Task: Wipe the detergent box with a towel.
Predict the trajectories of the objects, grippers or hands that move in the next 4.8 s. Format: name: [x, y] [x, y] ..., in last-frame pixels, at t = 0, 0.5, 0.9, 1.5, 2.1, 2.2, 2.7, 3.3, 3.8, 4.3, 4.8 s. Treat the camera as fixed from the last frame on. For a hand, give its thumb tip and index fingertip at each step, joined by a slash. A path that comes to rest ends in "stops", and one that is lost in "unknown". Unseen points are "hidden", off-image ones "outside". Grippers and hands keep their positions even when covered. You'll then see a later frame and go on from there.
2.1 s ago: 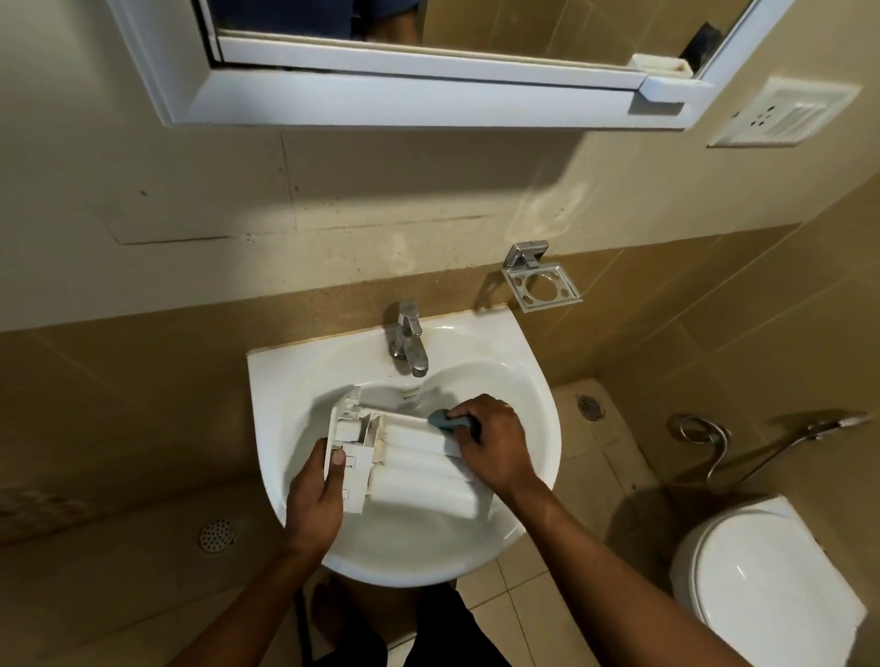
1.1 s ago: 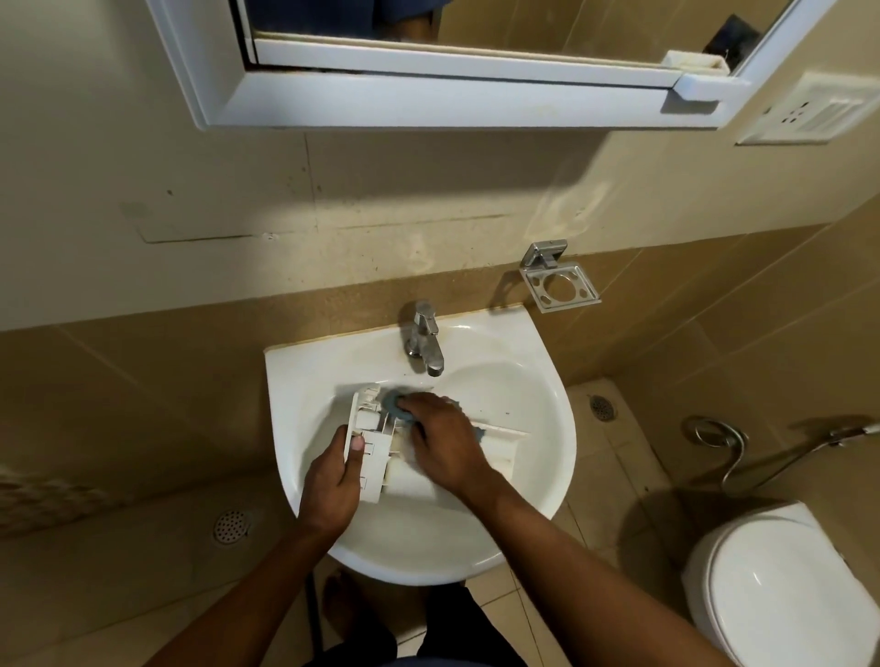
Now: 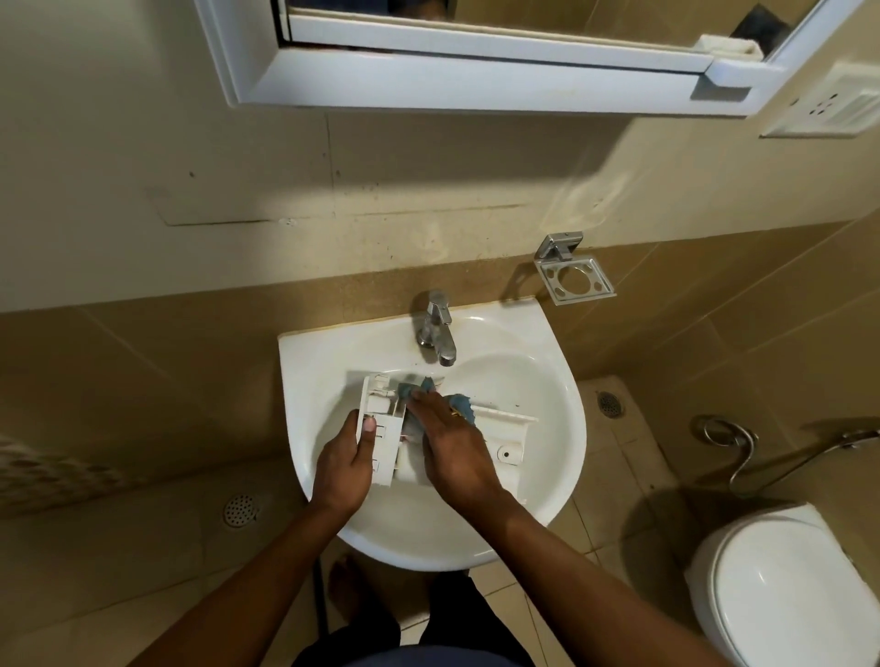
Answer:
white plastic detergent drawer: [444, 440] [445, 437] [450, 437] [445, 437] [443, 444] [444, 442] [447, 440] [430, 438] [448, 471] [449, 476] [448, 420]
blue cloth: [432, 403] [421, 429] [425, 490] [474, 431] [486, 405] [484, 413] [451, 459] [441, 519] [431, 440] [431, 436] [437, 398]
left hand: [371, 421]/[376, 409] [379, 416]/[385, 416] [382, 413]/[388, 416] [382, 414]/[386, 413] [379, 415]/[383, 416] [380, 414]/[386, 413] [381, 403]/[390, 427] [352, 397]/[364, 433] [388, 412]/[389, 439] [396, 450]/[394, 461] [371, 356]/[389, 421]
right hand: [429, 436]/[410, 401] [424, 434]/[415, 418] [436, 504]/[420, 487] [503, 461]/[482, 446] [504, 441]/[491, 410] [494, 448]/[482, 419] [470, 438]/[453, 428] [456, 512]/[436, 510] [428, 442]/[418, 432] [432, 444]/[414, 423] [444, 441]/[426, 384]

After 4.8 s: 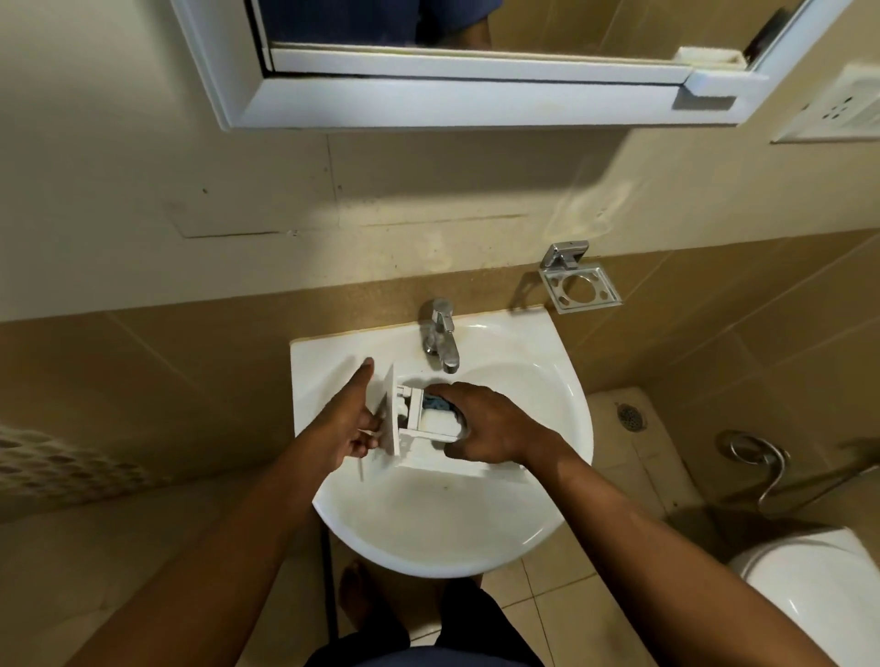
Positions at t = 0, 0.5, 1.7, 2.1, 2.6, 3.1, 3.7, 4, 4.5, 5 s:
white plastic detergent drawer: [447, 426] [451, 458] [443, 438] [448, 435] [447, 437] [451, 461] [457, 436] [464, 433] [458, 433] [467, 434]
blue cloth: [436, 404] [456, 385] [416, 455] [491, 426] [473, 416] [475, 445] [495, 416] [518, 419] [498, 402] [497, 362]
left hand: [371, 362]/[389, 426] [412, 396]/[396, 425] [380, 386]/[379, 414] [375, 383]/[376, 410] [378, 381]/[375, 416] [402, 397]/[399, 425] [406, 399]/[405, 420] [415, 397]/[407, 420] [417, 390]/[397, 381] [491, 344]/[480, 344]
right hand: [442, 447]/[426, 390] [429, 415]/[441, 381] [442, 466]/[426, 466] [514, 410]/[510, 411] [496, 400]/[493, 400] [480, 451]/[465, 451] [524, 403]/[505, 402] [546, 406]/[525, 406] [510, 385]/[505, 385] [528, 357]/[521, 348]

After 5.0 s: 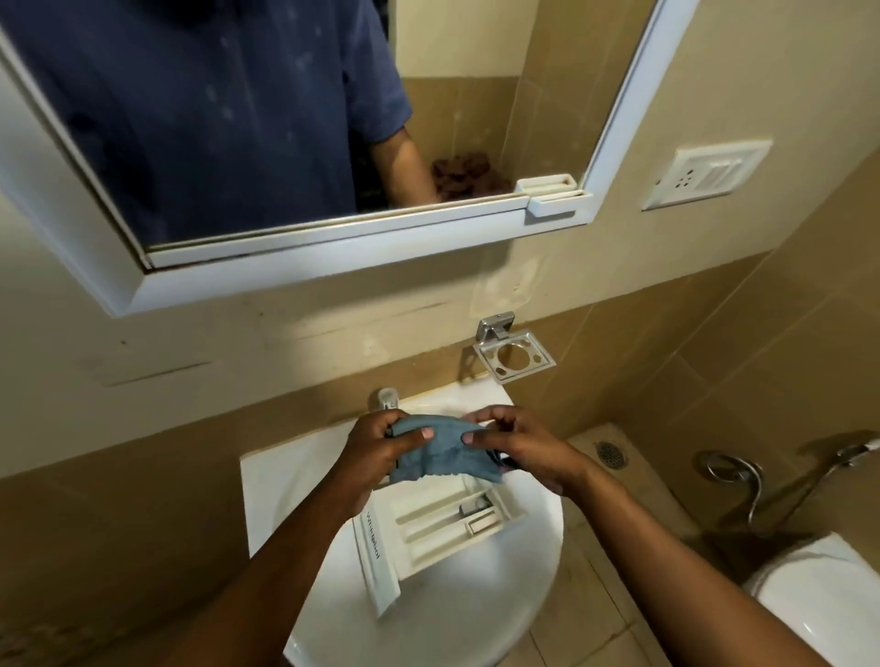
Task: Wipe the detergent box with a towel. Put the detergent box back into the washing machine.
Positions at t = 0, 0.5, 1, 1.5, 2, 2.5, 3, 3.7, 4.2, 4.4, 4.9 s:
white plastic detergent drawer: [433, 520] [433, 520] [433, 520] [434, 514] [436, 531] outside hidden hidden hidden hidden hidden
blue cloth: [443, 448] [517, 342] [511, 355] [511, 355] [511, 355] [511, 355] hidden hidden hidden hidden hidden
left hand: [432, 432]/[424, 432] [495, 349]/[478, 342] [373, 448]/[385, 447] [389, 520]/[368, 542] [380, 561]/[376, 577] outside unknown
right hand: [468, 440]/[463, 429] [550, 325]/[549, 327] [569, 365]/[557, 374] [506, 453]/[496, 465] [517, 483]/[502, 501] outside unknown

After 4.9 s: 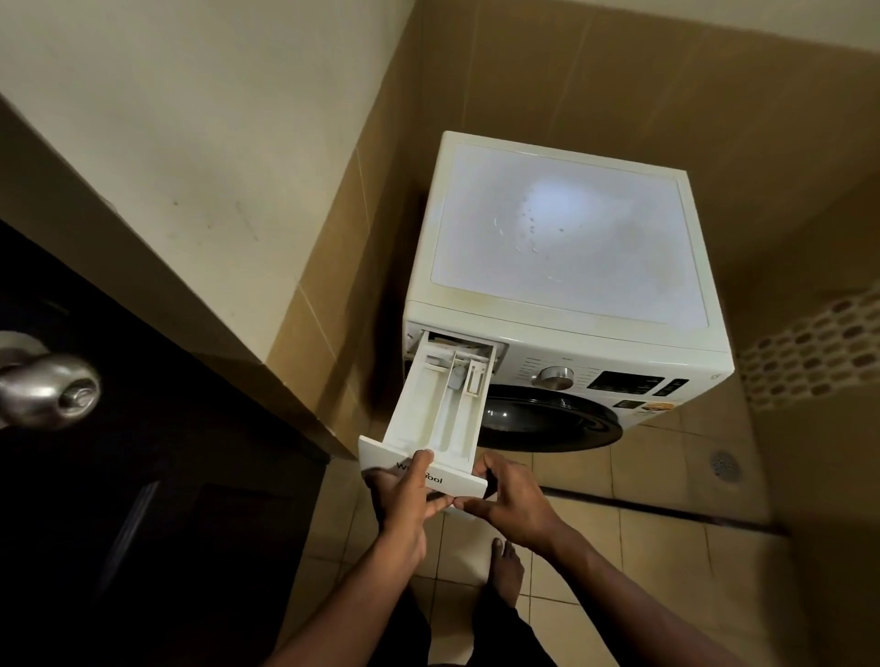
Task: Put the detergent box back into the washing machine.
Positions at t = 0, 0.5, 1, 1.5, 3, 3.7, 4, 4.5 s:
white plastic detergent drawer: [437, 411] [440, 413] [437, 419] [449, 408] [454, 361] [455, 343] [455, 343] [454, 368]
left hand: [433, 458]/[403, 456] [434, 467]/[405, 460] [436, 469]/[407, 471] [451, 461]/[422, 458] [442, 383]/[439, 384] [460, 342]/[455, 346] [460, 335]/[455, 345] [459, 383]/[448, 388]
right hand: [457, 505]/[475, 485] [464, 510]/[480, 489] [470, 506]/[483, 485] [480, 497]/[494, 478] [522, 348]/[495, 321] [532, 340]/[499, 322] stops

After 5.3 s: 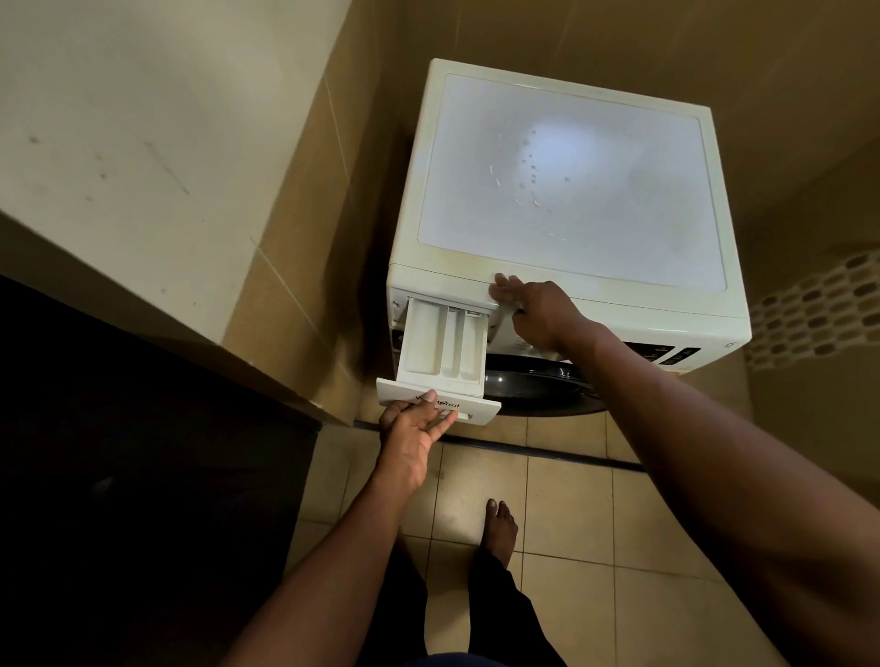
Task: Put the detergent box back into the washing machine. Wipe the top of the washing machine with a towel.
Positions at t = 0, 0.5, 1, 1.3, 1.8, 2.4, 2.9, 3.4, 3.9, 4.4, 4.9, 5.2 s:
white plastic detergent drawer: [443, 353] [446, 315] [446, 317] [444, 339] [442, 351] [445, 315] stops
left hand: [439, 402]/[430, 399] [437, 335]/[435, 313] [439, 330]/[437, 317] [436, 383]/[430, 367] [431, 416]/[424, 400] [437, 329]/[442, 311] [449, 332]/[455, 333] [459, 307]/[463, 288] [718, 345]/[724, 314] outside outside outside
right hand: [531, 316]/[494, 291] [542, 311]/[498, 287] [551, 321]/[499, 291] [553, 319]/[498, 291] [554, 318]/[500, 291] [549, 320]/[499, 290] [545, 320]/[498, 288] [544, 352]/[527, 304] [781, 437]/[784, 397] outside outside outside

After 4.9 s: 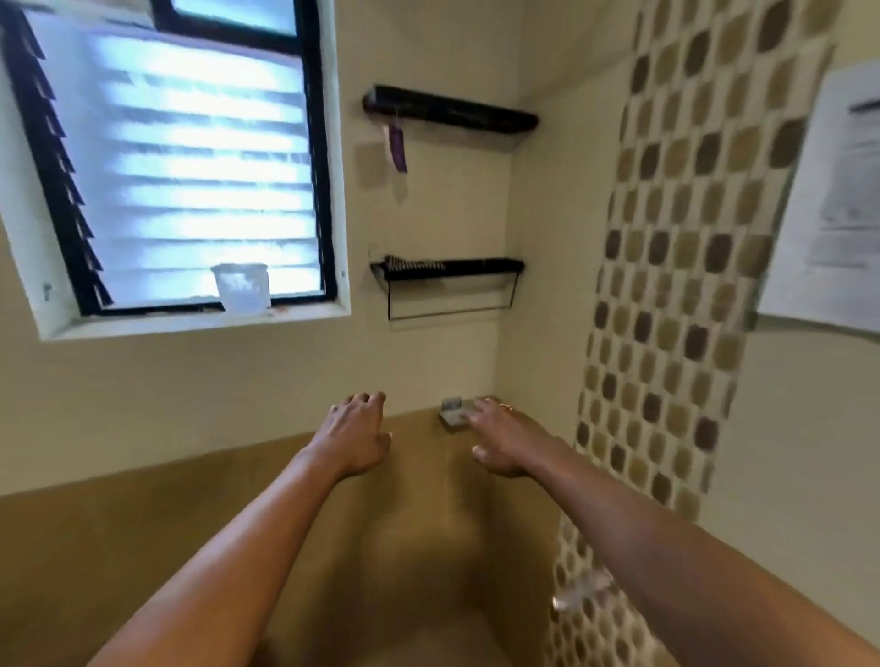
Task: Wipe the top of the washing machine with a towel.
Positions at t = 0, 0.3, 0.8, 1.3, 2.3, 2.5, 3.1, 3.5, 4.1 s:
red and white checkered towel: [411, 263] [411, 263] [410, 264] [414, 251] [440, 488] [415, 629] outside hidden hidden
left hand: [390, 432]/[380, 399] [387, 311]/[373, 286] [394, 267]/[384, 242] [392, 264]/[383, 238] [411, 442]/[423, 448] [381, 576]/[399, 580] outside unknown
right hand: [477, 445]/[465, 409] [453, 318]/[444, 298] [418, 263]/[426, 255] [429, 236]/[427, 235] [451, 421]/[436, 424] [443, 550]/[447, 555] outside unknown

